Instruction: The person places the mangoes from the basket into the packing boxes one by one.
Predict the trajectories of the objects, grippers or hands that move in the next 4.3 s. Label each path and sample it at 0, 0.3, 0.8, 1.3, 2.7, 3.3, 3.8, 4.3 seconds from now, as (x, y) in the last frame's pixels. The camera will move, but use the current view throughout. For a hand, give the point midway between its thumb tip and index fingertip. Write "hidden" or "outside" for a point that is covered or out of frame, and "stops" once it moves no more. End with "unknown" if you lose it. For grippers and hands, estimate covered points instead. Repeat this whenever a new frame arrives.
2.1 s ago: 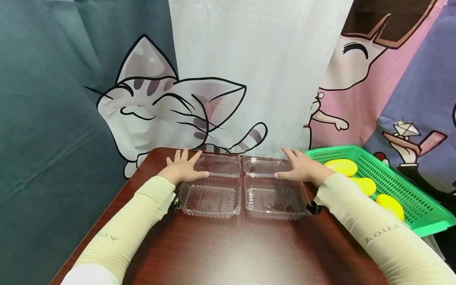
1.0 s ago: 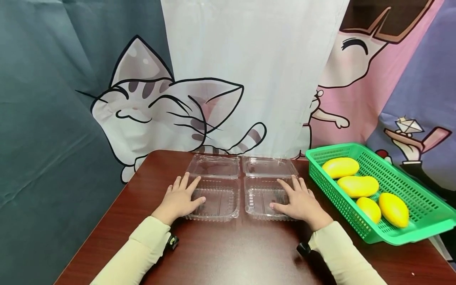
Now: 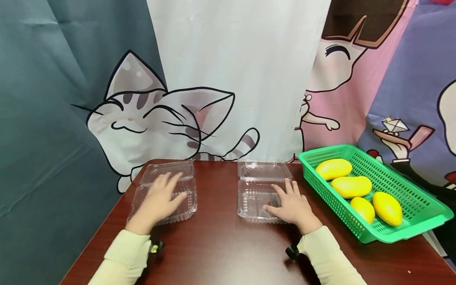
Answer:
long yellow mango: (351, 187) (351, 187) (351, 187) (351, 187) hidden (355, 191) (360, 180) (328, 164)
left hand: (182, 185) (231, 194) (236, 196) (230, 199) stops

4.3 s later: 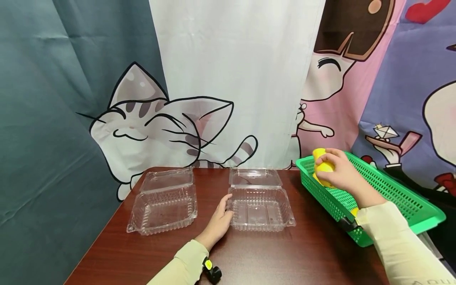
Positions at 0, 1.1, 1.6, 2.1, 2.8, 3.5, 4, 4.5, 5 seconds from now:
long yellow mango: (324, 167) (277, 195) (271, 201) (268, 205) (266, 209) stops
right hand: (319, 170) (274, 201) (267, 207) (264, 212) (264, 214) stops

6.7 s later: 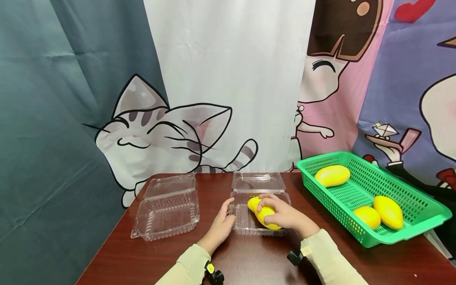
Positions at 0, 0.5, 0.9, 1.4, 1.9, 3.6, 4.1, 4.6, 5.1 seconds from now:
long yellow mango: (264, 213) (258, 211) (253, 210) (251, 210) (252, 211) (250, 215) stops
small yellow mango: (367, 218) (367, 218) (367, 218) (367, 218) (367, 218) hidden hidden hidden (323, 182)
green plastic basket: (370, 198) (370, 198) (370, 198) (370, 198) (370, 198) hidden hidden (359, 197) (359, 197)
right hand: (261, 219) (255, 218) (250, 217) stops

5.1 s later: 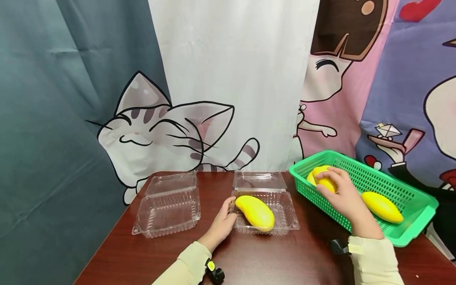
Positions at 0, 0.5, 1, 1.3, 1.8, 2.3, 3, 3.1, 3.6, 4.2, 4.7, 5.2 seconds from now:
clear plastic clamshell box: (263, 203) (262, 203) (262, 202) (261, 202) (260, 202) (258, 211) (257, 203) (257, 204) (258, 215) (257, 221) (256, 221) (254, 215)
small yellow mango: (325, 181) (287, 189) (276, 197) (275, 202) (277, 202) (273, 214) stops
left hand: (234, 207) (234, 207) (235, 206) (235, 207) (234, 209) (225, 205) (224, 198) (224, 198) (222, 198) (225, 205) (222, 210) (222, 214)
right hand: (319, 184) (282, 195) (269, 205) (268, 207) (275, 196) (283, 196) (282, 194) (282, 195) (285, 199) (287, 204) (288, 211) (287, 216)

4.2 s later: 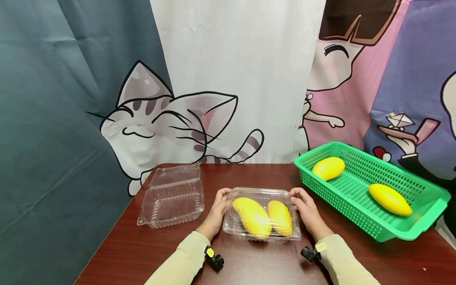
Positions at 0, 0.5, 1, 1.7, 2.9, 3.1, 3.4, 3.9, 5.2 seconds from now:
clear plastic clamshell box: (261, 214) (260, 214) (258, 210) (256, 199) (255, 193) (255, 193) (254, 190) (259, 191) (259, 191)
left hand: (229, 198) (226, 203) (226, 207) (226, 197) (225, 192) (225, 193) (225, 193) (225, 194) (219, 192)
right hand: (292, 197) (293, 204) (291, 209) (286, 200) (285, 196) (284, 195) (284, 194) (300, 184) (350, 167)

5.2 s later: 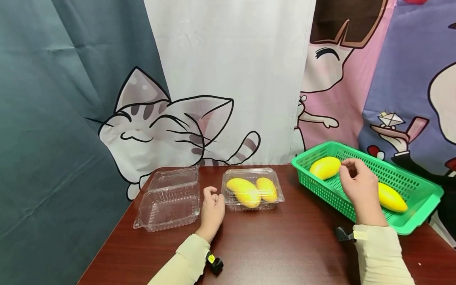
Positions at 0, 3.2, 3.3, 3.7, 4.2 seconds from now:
clear plastic clamshell box: (170, 198) (200, 197) stops
oval yellow mango: (388, 197) hidden (375, 200) (359, 174) (296, 170)
left hand: (217, 194) (174, 198) stops

